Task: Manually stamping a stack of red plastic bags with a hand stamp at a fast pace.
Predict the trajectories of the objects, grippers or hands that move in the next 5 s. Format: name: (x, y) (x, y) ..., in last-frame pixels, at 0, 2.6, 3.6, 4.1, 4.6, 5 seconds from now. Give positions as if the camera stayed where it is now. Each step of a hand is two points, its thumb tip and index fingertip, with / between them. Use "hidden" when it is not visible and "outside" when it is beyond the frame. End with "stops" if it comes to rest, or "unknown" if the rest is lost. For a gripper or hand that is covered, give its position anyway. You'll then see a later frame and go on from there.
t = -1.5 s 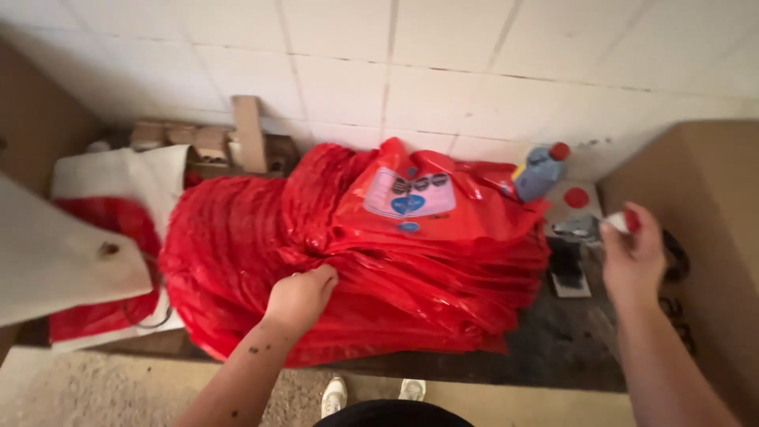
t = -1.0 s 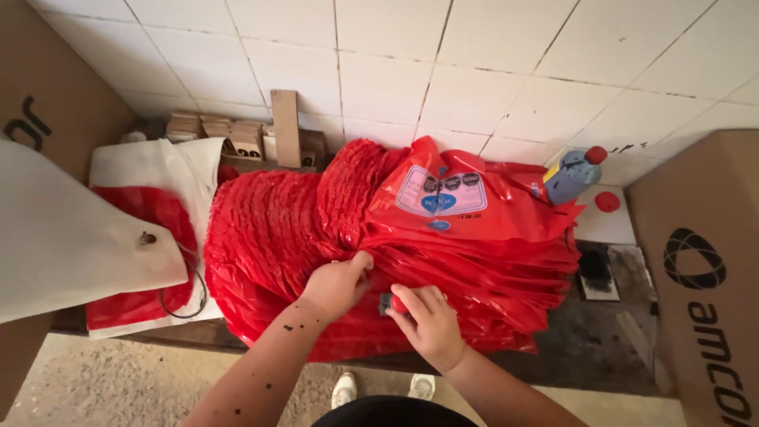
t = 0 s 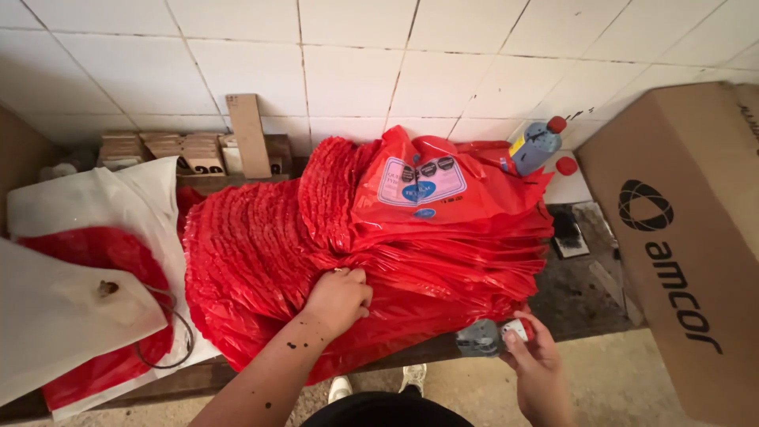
blue ink bottle: (534, 148) (553, 142) (587, 285) (595, 293) (595, 291) (589, 292)
red bottle cap with applicator stick: (556, 125) (577, 126) (633, 278) (646, 286) stops
left hand: (367, 315)/(364, 308) (543, 302)/(540, 303) (637, 306)/(623, 257) (635, 314)/(630, 265) (636, 312)/(626, 259) (632, 307)/(622, 262)
right hand: (511, 333)/(514, 316) (570, 146)/(595, 114) (640, 278)/(647, 278) (656, 285)/(671, 288) (658, 283)/(671, 286) (658, 302)/(661, 279)

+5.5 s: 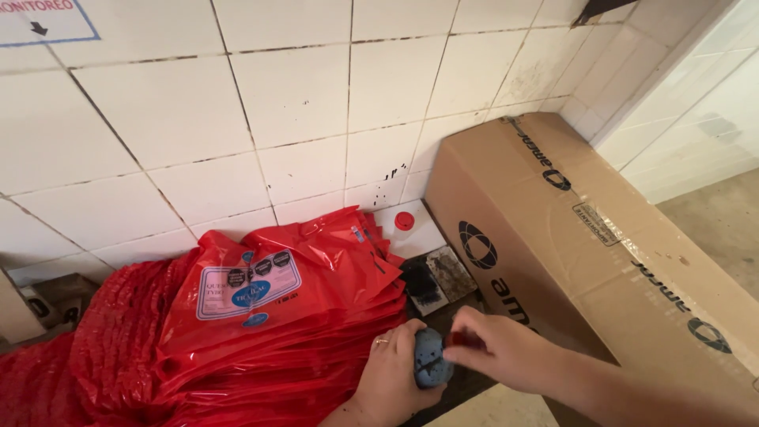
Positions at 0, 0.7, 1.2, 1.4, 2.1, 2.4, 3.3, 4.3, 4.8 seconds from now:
blue ink bottle: (429, 358) (429, 361) (423, 354) (423, 353) (426, 354) (422, 353) stops
red bottle cap with applicator stick: (457, 342) (459, 347) (504, 320) (519, 315) (506, 334) (520, 330) (531, 333) (523, 333) (531, 329)
left hand: (443, 389)/(423, 326) (446, 391)/(424, 328) (441, 383)/(417, 325) (442, 382)/(417, 325) (444, 382)/(419, 324) (439, 380)/(413, 324) stops
right hand: (447, 355)/(463, 346) (456, 364)/(444, 343) (504, 339)/(492, 311) (520, 336)/(506, 306) (504, 357)/(496, 321) (518, 354)/(513, 318) (530, 358)/(519, 320) (530, 355)/(511, 327) (528, 355)/(522, 313)

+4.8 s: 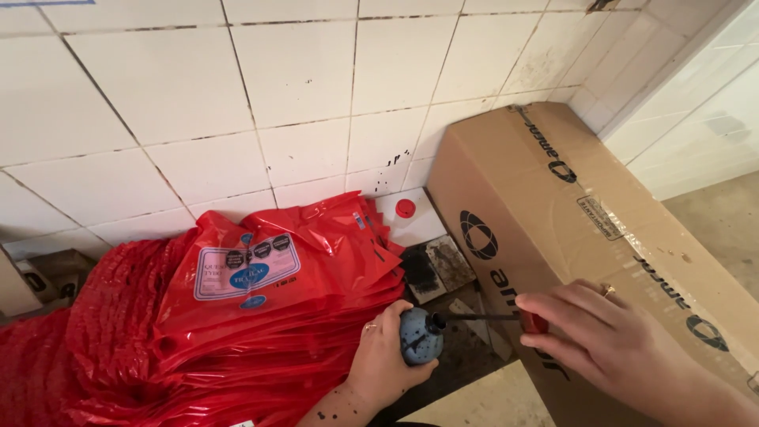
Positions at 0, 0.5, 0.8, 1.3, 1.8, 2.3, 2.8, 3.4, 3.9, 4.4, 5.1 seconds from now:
blue ink bottle: (419, 336) (417, 335) (417, 334) (418, 336) (414, 340) (423, 364) (416, 365) stops
red bottle cap with applicator stick: (533, 319) (515, 336) (525, 329) (534, 325) (527, 311) (445, 246) (442, 242) (444, 243) (436, 250) (439, 251) (486, 251)
left hand: (436, 362)/(411, 308) (437, 362)/(409, 307) (437, 362)/(410, 307) (437, 361)/(411, 307) (433, 368)/(405, 312) (439, 398)/(420, 334) (431, 397)/(413, 333) (429, 392)/(410, 330) (431, 393)/(413, 333) (432, 399)/(413, 334) (432, 392)/(411, 331)
right hand: (528, 345)/(524, 303) (510, 355)/(511, 320) (523, 348)/(521, 317) (531, 346)/(525, 308) (526, 331)/(521, 296) (439, 255)/(439, 239) (436, 251)/(437, 236) (440, 251)/(441, 236) (432, 259)/(432, 242) (436, 259)/(434, 244) (477, 266)/(473, 244)

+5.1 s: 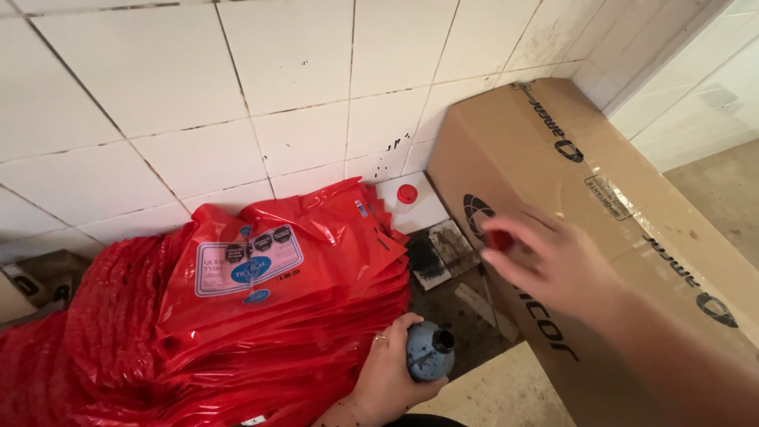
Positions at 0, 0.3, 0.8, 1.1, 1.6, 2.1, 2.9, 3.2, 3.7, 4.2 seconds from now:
blue ink bottle: (427, 351) (432, 347) (437, 347) (438, 350) (436, 350) (439, 354) (436, 353) (436, 351) (437, 340) (436, 201)
red bottle cap with applicator stick: (499, 238) (532, 305) (466, 340) (464, 341) (465, 340) (467, 345) (467, 346) (465, 342) (452, 326) (448, 174)
left hand: (445, 381)/(420, 320) (449, 377)/(425, 316) (454, 379)/(431, 317) (454, 381)/(432, 318) (448, 371)/(432, 319) (451, 378)/(434, 322) (450, 374)/(436, 320) (455, 378)/(432, 316) (446, 366)/(405, 290) (344, 402)/(336, 382)
right hand: (491, 255)/(485, 231) (521, 321)/(514, 291) (475, 351)/(456, 329) (476, 346)/(452, 334) (455, 349)/(477, 338) (475, 354)/(459, 338) (451, 356)/(481, 340) (456, 352)/(466, 334) (438, 370)/(435, 313) (433, 201)/(448, 173)

